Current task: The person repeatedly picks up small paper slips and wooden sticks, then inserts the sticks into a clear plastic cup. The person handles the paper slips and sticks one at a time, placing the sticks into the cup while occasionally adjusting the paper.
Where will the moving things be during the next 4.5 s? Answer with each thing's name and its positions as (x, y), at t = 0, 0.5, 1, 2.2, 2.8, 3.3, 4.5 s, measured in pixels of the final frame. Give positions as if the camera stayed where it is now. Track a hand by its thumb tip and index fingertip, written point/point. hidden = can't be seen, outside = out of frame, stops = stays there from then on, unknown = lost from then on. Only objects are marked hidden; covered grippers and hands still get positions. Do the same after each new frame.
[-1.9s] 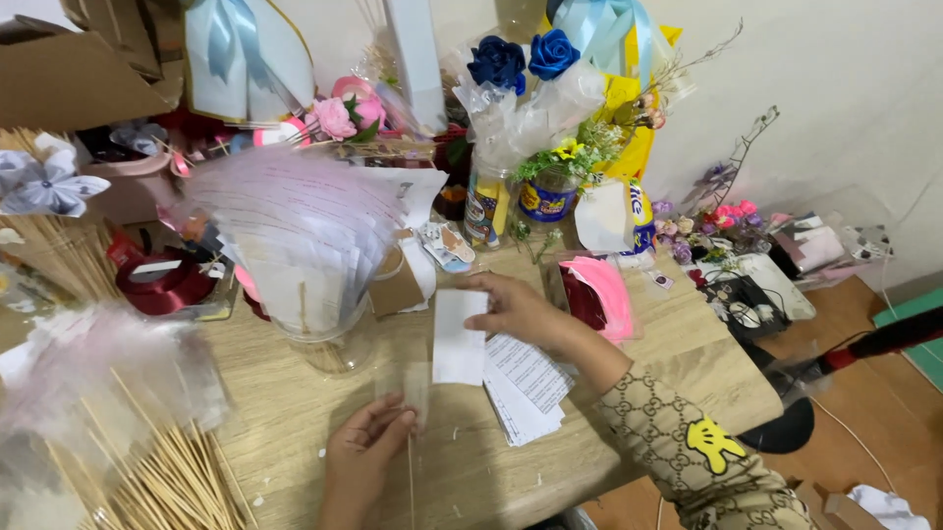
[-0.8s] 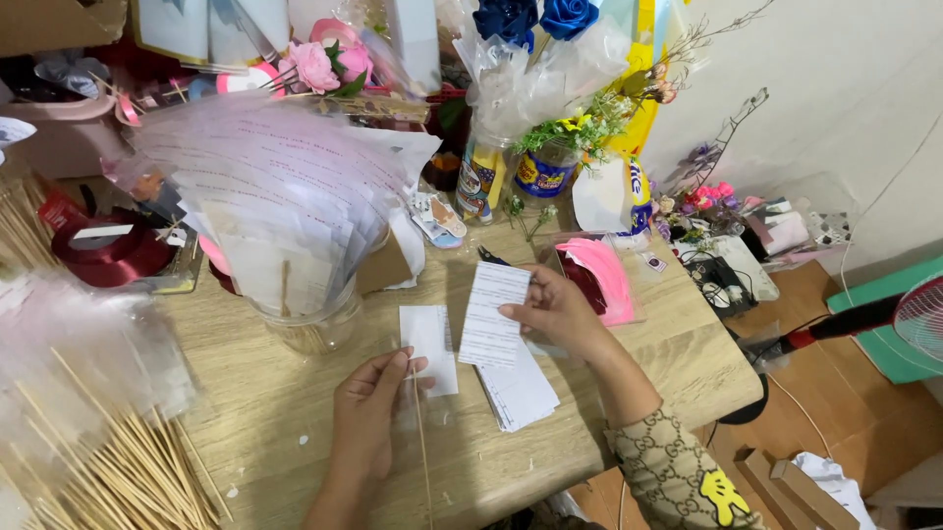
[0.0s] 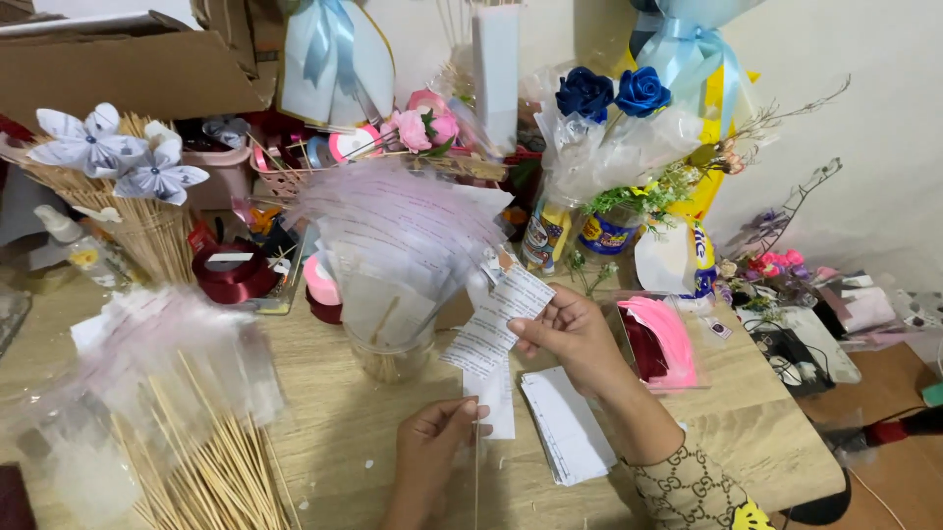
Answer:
paper slip covered in printed text: (498, 321) (500, 341) (513, 321) (512, 355) (499, 375) (496, 384) (493, 427)
wooden stick with clear sleeve: (477, 423) (476, 422) (485, 423) (487, 434) stops
right hand: (514, 328)/(517, 309) (519, 339)/(522, 325) (529, 325)/(530, 311) (524, 352)/(524, 342) (511, 371)/(507, 354) (516, 348)/(501, 327) (502, 377)/(491, 376)

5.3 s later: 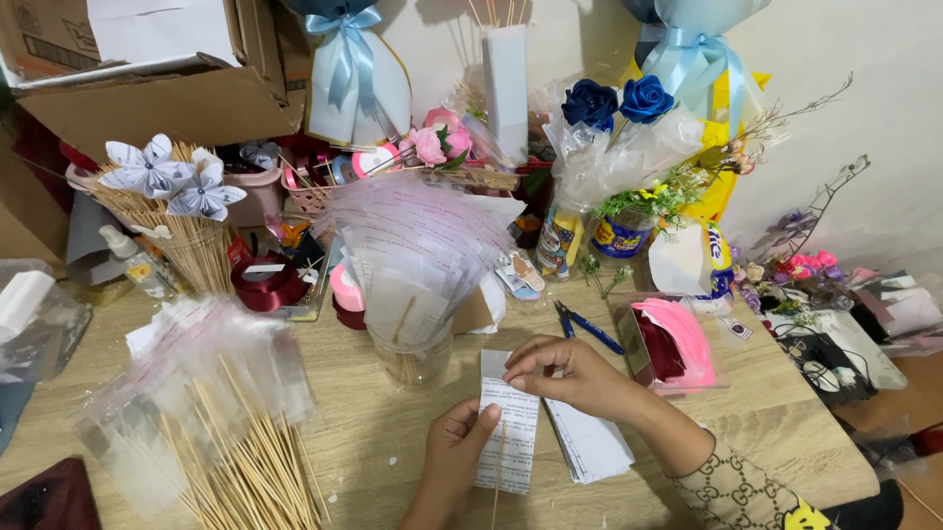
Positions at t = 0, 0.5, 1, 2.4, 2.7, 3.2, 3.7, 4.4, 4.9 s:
paper slip covered in printed text: (507, 436) (511, 441) (513, 449) (355, 389) (306, 251) (328, 236) (389, 291) (395, 322) (395, 322)
wooden stick with clear sleeve: (504, 442) (507, 447) (511, 452) (356, 392) (319, 258) (336, 244) (392, 302) (398, 330) (398, 330)
left hand: (498, 409)/(509, 401) (503, 413)/(512, 406) (508, 420)/(519, 416) (366, 422)/(352, 401) (322, 286)/(313, 265) (337, 269)/(328, 247) (388, 323)/(386, 306) (400, 344)/(374, 333) (192, 435)/(166, 426)
right hand: (513, 385)/(503, 384) (513, 400)/(513, 390) (511, 404)/(517, 399) (617, 386)/(601, 377) (619, 409)/(607, 399) (611, 418)/(598, 410) (606, 422)/(595, 413) (603, 425)/(590, 420) (543, 390)/(532, 368)

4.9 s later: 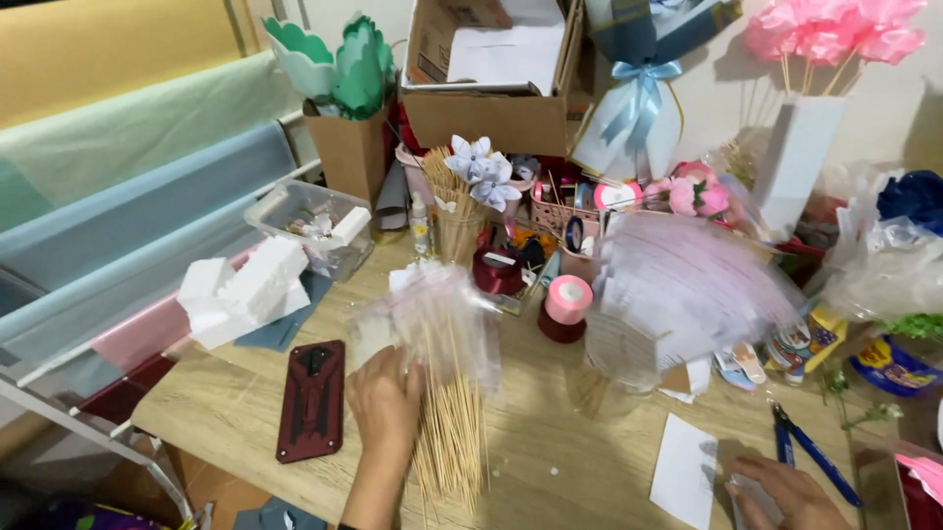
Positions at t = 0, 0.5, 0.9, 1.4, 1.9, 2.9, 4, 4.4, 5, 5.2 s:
white paper slip with printed edge: (684, 471) (684, 471) (684, 471) (676, 479) (709, 474) (751, 501) (791, 501) outside outside outside
wooden stick with clear sleeve: hidden hidden (437, 354) (425, 348) (425, 368) (402, 373) outside outside outside outside
left hand: (421, 367)/(407, 351) (447, 377)/(439, 358) (445, 363)/(441, 354) (427, 350)/(386, 323) (407, 329)/(356, 296) (349, 341)/(360, 341) outside outside outside/(711, 529) outside/(715, 525)
right hand: (735, 490)/(726, 459) (674, 456)/(681, 413) (671, 468)/(678, 414) (689, 464)/(687, 437) (736, 474)/(734, 464) (778, 495)/(785, 486) (877, 515)/(897, 509) (814, 526)/(815, 514) (807, 524)/(799, 508) outside/(777, 521)

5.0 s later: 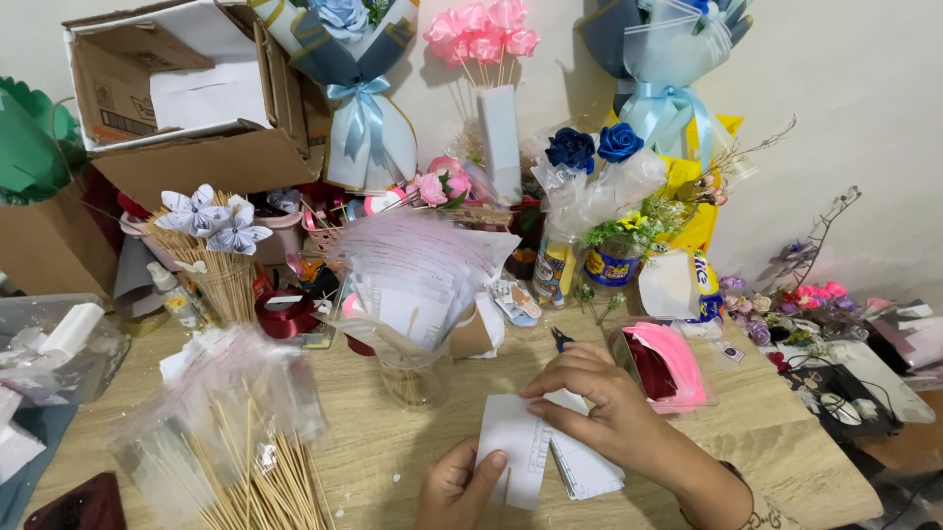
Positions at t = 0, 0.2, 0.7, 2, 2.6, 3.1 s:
white paper slip with printed edge: (513, 449) (513, 469) (510, 492) (432, 282) (400, 335) (400, 333)
wooden stick with clear sleeve: (508, 471) (510, 478) (506, 497) (432, 288) (402, 339) (403, 341)
left hand: (500, 455)/(511, 448) (502, 456)/(513, 442) (507, 470)/(513, 449) (386, 296)/(382, 272) (378, 341)/(358, 290) (391, 348)/(337, 300)
right hand: (531, 408)/(525, 399) (527, 424)/(518, 417) (519, 460)/(515, 455) (440, 298)/(447, 296) (420, 347)/(427, 341) (424, 363)/(434, 342)

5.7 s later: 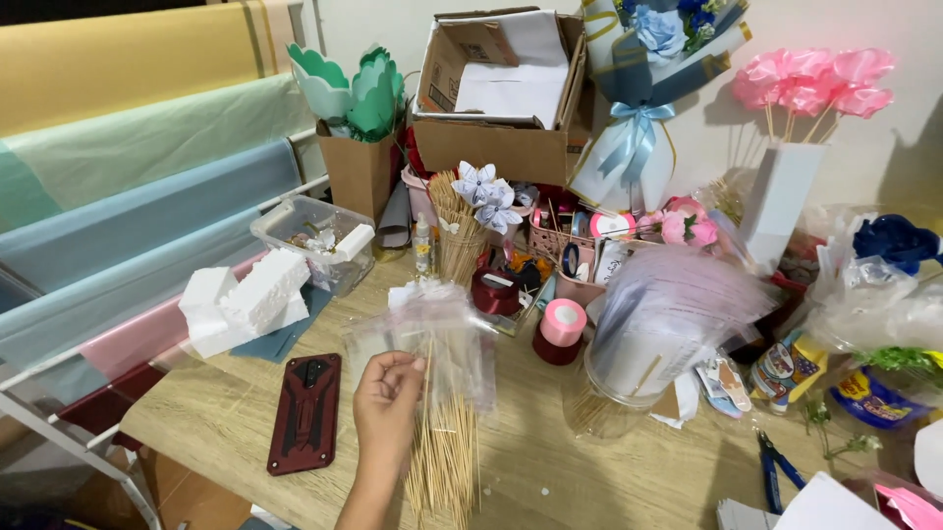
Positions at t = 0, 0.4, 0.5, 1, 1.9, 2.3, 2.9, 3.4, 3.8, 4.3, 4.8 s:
white paper slip: hidden outside outside outside (796, 489) (828, 489) outside outside outside outside hidden
wooden stick with clear sleeve: (420, 361) (533, 442) (577, 449) (622, 457) outside outside (640, 418) (637, 435) (641, 431) (625, 441) (635, 429)
left hand: (421, 366)/(414, 361) (545, 473)/(541, 440) (583, 490)/(584, 473) (624, 474)/(630, 455) outside/(700, 507) (672, 516)/(690, 502) (642, 415)/(641, 388) (653, 450)/(634, 383) (654, 467)/(637, 385) (689, 512)/(646, 425) (662, 471)/(674, 457)

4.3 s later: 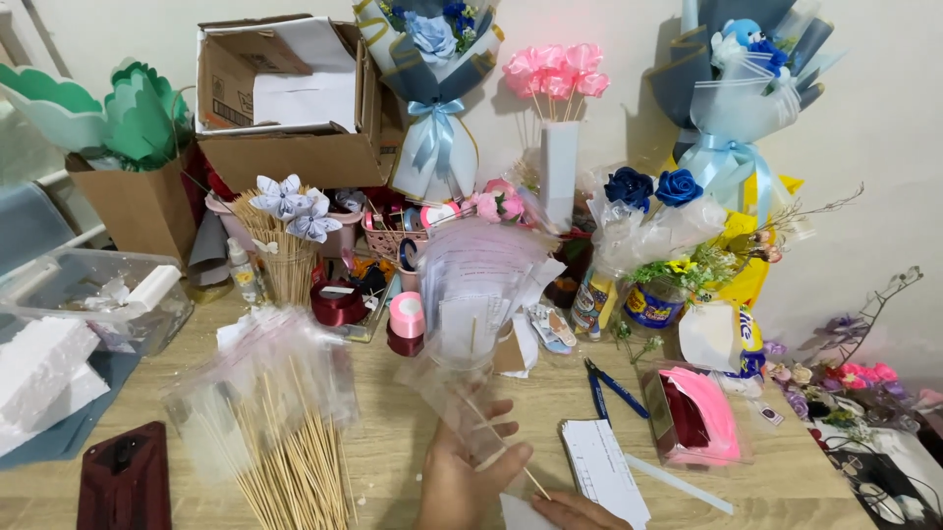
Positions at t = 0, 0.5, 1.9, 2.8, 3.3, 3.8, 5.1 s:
white paper slip: (523, 514) hidden (629, 469) (570, 386) (567, 391) (559, 399) (544, 463)
wooden stick with clear sleeve: (461, 402) (467, 388) (486, 413) (521, 449) (522, 463) (525, 468) (539, 468)
left hand: (518, 441)/(478, 382) (492, 416)/(503, 400) (491, 408)/(491, 388) (527, 449)/(525, 431) (531, 450)/(536, 436) (523, 441)/(535, 426) (535, 449)/(543, 426)
right hand: outside/(528, 502) (536, 524)/(524, 501) (640, 475)/(631, 463) (586, 378)/(583, 375) (577, 393)/(576, 387) (570, 395)/(569, 390) (558, 407)/(552, 409)

